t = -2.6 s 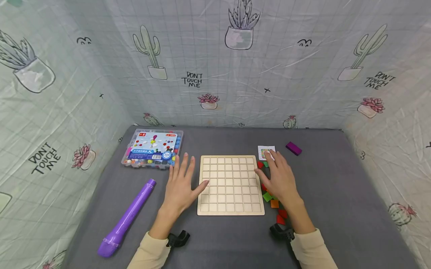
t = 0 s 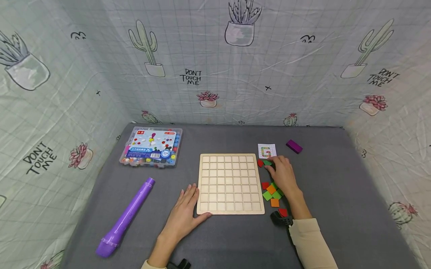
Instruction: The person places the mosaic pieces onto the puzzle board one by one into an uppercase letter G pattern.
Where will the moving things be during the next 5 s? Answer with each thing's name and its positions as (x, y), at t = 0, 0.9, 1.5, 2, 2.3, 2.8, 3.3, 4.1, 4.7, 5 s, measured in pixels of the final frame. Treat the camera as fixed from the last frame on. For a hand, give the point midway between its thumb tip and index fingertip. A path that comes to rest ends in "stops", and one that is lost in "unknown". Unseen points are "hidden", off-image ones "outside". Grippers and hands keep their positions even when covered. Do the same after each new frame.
dark green quarter-circle tile: (267, 162) (262, 159) (248, 159) (236, 160) (229, 162) (217, 165) (214, 166) stops
right hand: (266, 164) (263, 160) (248, 159) (236, 159) (229, 161) (217, 164) (213, 164) (212, 165) (213, 164) (217, 164)

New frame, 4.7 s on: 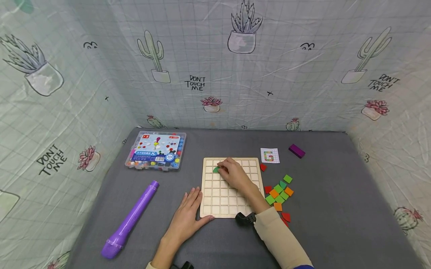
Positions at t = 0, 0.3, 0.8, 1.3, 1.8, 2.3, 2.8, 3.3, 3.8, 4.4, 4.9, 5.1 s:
light green square tile: (287, 179) (287, 179) (287, 179) (287, 179) (287, 179) (287, 179) (287, 179) (287, 178) (287, 177) (287, 176) (278, 171) (274, 168)
right hand: (216, 168) (220, 167) (228, 167) (238, 168) (252, 169) (267, 170) (279, 172) (289, 177) (289, 180) (289, 177) (281, 171) (275, 169)

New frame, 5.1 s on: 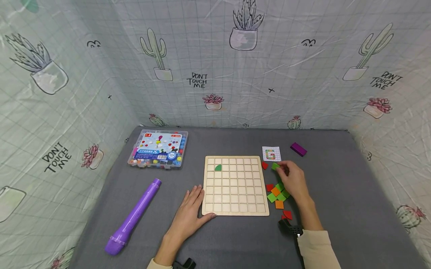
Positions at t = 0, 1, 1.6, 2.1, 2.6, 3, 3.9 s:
light green square tile: (275, 167) (246, 162) (234, 164) (227, 167) stops
right hand: (277, 167) (248, 163) (234, 164) (227, 166) (225, 167) (225, 167) (230, 166)

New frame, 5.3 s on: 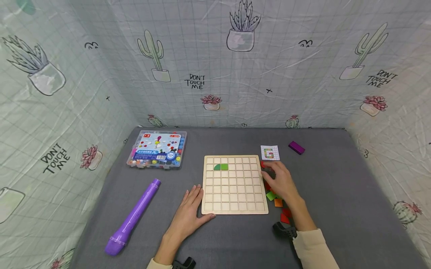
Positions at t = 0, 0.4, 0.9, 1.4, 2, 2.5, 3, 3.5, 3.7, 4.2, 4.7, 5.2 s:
orange square tile: (289, 187) (289, 187) (289, 187) (290, 186) (292, 187) (292, 181) (277, 171) (263, 165) (257, 163) (244, 162) (236, 165) (232, 166)
right hand: (262, 170) (276, 174) (288, 182) (289, 188) (290, 188) (292, 181) (278, 172) (263, 166) (257, 164) (243, 163) (235, 165) (231, 165)

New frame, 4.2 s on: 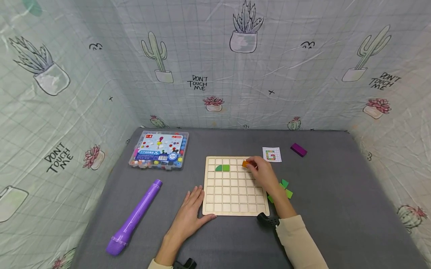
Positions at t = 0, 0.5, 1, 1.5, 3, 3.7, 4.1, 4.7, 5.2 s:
orange square tile: (246, 164) (237, 166) (234, 167) stops
right hand: (245, 164) (237, 166) (233, 166) (232, 166) (251, 167) (271, 174) (279, 178) (282, 181) (282, 181)

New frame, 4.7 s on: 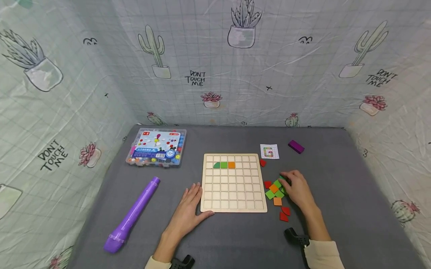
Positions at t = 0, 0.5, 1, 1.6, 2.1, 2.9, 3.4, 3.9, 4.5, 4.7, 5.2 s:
dark green quarter-circle tile: (282, 179) (282, 179) (283, 177) (273, 170) (263, 164) (243, 163) (239, 165) stops
right hand: (280, 178) (280, 178) (283, 175) (274, 169) (264, 168) (243, 163) (239, 164) (238, 167) (241, 166) (244, 166) (258, 169)

